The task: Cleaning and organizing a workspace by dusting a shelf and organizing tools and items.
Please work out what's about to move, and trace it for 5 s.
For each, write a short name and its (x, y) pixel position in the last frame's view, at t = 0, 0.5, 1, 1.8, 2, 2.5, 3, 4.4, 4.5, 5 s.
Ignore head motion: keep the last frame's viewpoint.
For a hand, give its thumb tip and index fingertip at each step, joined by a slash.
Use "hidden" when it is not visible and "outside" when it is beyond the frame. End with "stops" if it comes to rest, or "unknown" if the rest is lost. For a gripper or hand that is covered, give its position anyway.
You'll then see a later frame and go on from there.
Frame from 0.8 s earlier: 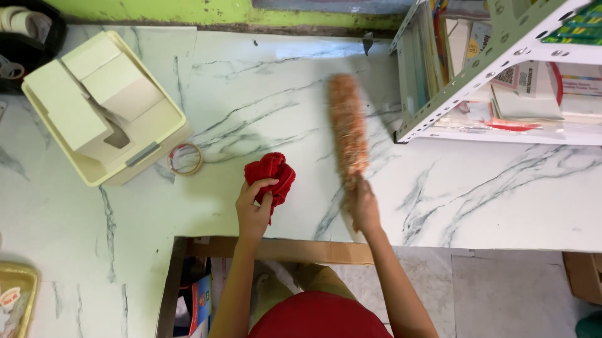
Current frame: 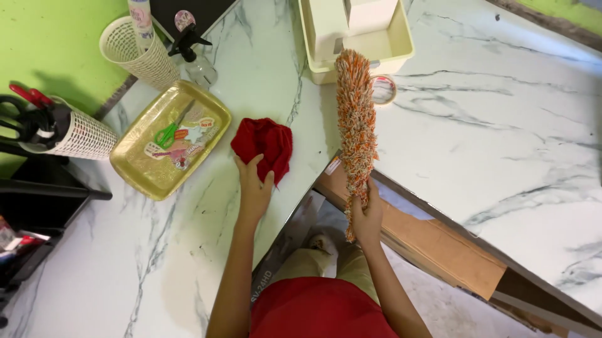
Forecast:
orange fluffy duster: (357, 131) (566, 258) (541, 198) (553, 54) (587, 20) outside outside (426, 118) (437, 117) (424, 149)
thin roll of masking tape: (382, 89) (382, 89) (382, 89) (382, 89) (382, 89) (382, 89) (382, 89) (377, 110) (372, 119) (360, 143)
cream plastic bin holding white boxes: (356, 33) (356, 33) (356, 33) (356, 33) (356, 33) (356, 33) outside (357, 25) stops
left hand: (271, 172)/(261, 155) (377, 190)/(383, 180) (442, 190)/(447, 183) (493, 81)/(502, 70) (493, 56)/(499, 46) (479, 18)/outside (404, 31)/(401, 15) (407, 121)/(401, 116) (402, 132)/(396, 127) (391, 165)/(386, 160)
right hand: (358, 195)/(368, 175) (501, 276)/(525, 275) (497, 240)/(513, 229) (571, 112)/(582, 91) outside (600, 42)/(595, 23) (528, 19)/(524, 1) (479, 163)/(467, 146) (482, 156)/(475, 139) (480, 189)/(467, 169)

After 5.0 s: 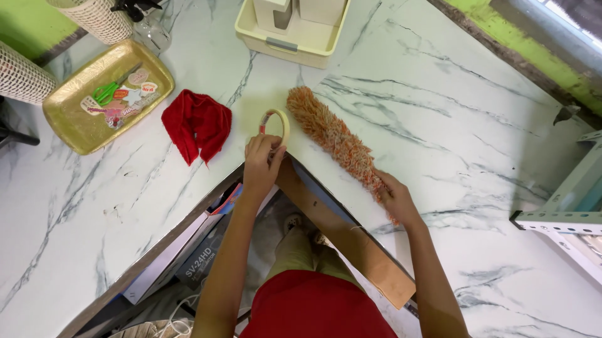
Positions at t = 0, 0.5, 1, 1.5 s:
orange fluffy duster: (339, 144) (410, 161) (371, 167) (278, 105)
thin roll of masking tape: (274, 126) (322, 135) (343, 135) (243, 108)
left hand: (284, 150)/(280, 144) (330, 160)/(327, 153) (351, 161)/(350, 151) (256, 122)/(253, 115)
right hand: (382, 191)/(373, 170) (434, 220)/(436, 200) (400, 227)/(394, 204) (324, 151)/(316, 131)

